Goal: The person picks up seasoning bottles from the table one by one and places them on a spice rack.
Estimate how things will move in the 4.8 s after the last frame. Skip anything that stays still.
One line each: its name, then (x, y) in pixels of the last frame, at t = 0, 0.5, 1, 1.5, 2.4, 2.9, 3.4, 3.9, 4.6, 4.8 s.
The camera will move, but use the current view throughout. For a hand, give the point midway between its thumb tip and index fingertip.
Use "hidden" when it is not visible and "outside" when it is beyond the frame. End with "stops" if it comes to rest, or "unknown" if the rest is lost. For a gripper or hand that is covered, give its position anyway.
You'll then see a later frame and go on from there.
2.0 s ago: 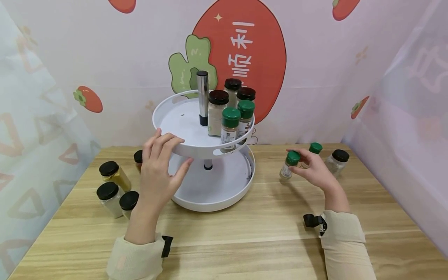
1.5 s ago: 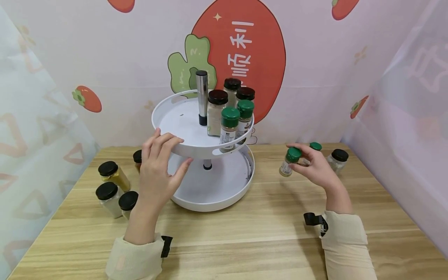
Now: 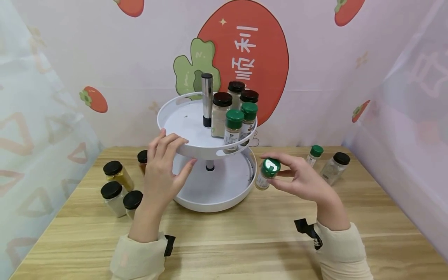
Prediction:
green-capped spice shaker: (267, 173) (257, 175) (246, 162) (234, 142) (219, 126) (213, 123) (209, 129) stops
right hand: (262, 170) (252, 171) (242, 158) (231, 136) (215, 117) (206, 113) (200, 123) (198, 128) (198, 126) (199, 124)

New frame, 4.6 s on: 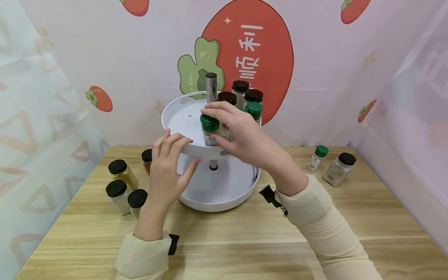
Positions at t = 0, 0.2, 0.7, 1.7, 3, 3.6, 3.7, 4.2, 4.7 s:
black-lidded square glass jar: (339, 170) (339, 170) (339, 170) (339, 170) (339, 170) (343, 168) (343, 169) (341, 168) (348, 157)
right hand: (202, 125) (203, 124) (221, 122) (328, 129) (341, 162) (339, 165) (339, 166) (341, 163) (343, 153)

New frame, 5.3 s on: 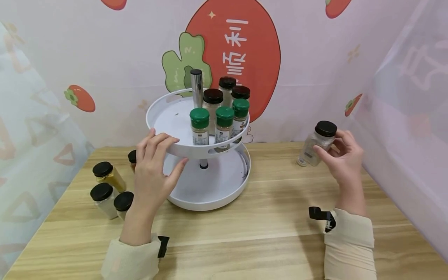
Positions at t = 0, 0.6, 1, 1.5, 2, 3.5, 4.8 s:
black-lidded square glass jar: (318, 143) (297, 145) (296, 141) (298, 147) (304, 149) (292, 147) (292, 145)
left hand: (178, 151) (176, 152) (179, 148) (162, 137) (150, 131) (174, 147) (199, 146)
right hand: (318, 140) (292, 140) (286, 137) (284, 139) (285, 143) (280, 143) (280, 141)

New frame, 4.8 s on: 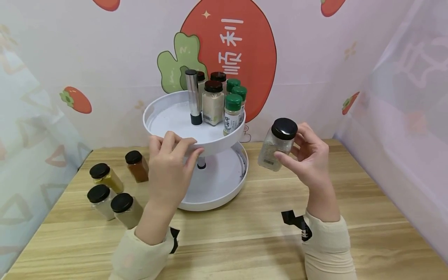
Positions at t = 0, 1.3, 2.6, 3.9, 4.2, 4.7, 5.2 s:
black-lidded square glass jar: (277, 145) (215, 105) (185, 116) stops
left hand: (194, 146) (185, 147) stops
right hand: (275, 141) (212, 98) (181, 106) (189, 110) (196, 109) (220, 119) (258, 123)

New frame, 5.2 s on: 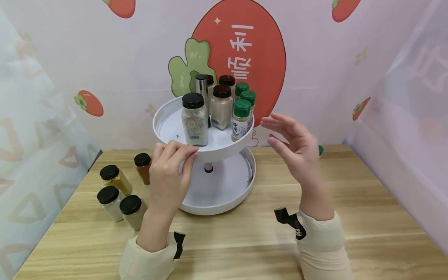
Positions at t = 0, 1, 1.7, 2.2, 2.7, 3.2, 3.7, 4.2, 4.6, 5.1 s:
green-capped spice shaker: (321, 151) (321, 151) (321, 151) (310, 156) (312, 157) (312, 151) (315, 141) (308, 136) (300, 136) (286, 138)
right hand: (268, 127) (320, 125) (317, 143) (313, 148) (316, 151) (315, 143) (318, 133) (311, 129) (301, 130) (284, 133)

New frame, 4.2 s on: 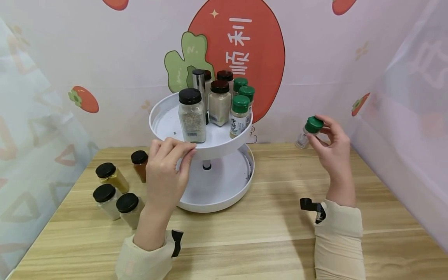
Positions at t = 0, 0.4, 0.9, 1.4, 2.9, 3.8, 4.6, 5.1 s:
green-capped spice shaker: (309, 132) (300, 133) (283, 135) (270, 119) (210, 131) (208, 126) stops
left hand: (191, 148) (191, 148) (191, 148) (192, 150) (192, 150) (191, 147) (188, 150) (178, 152)
right hand: (310, 126) (300, 126) (283, 130) (270, 112) (205, 125) (224, 127) (257, 129) (267, 136)

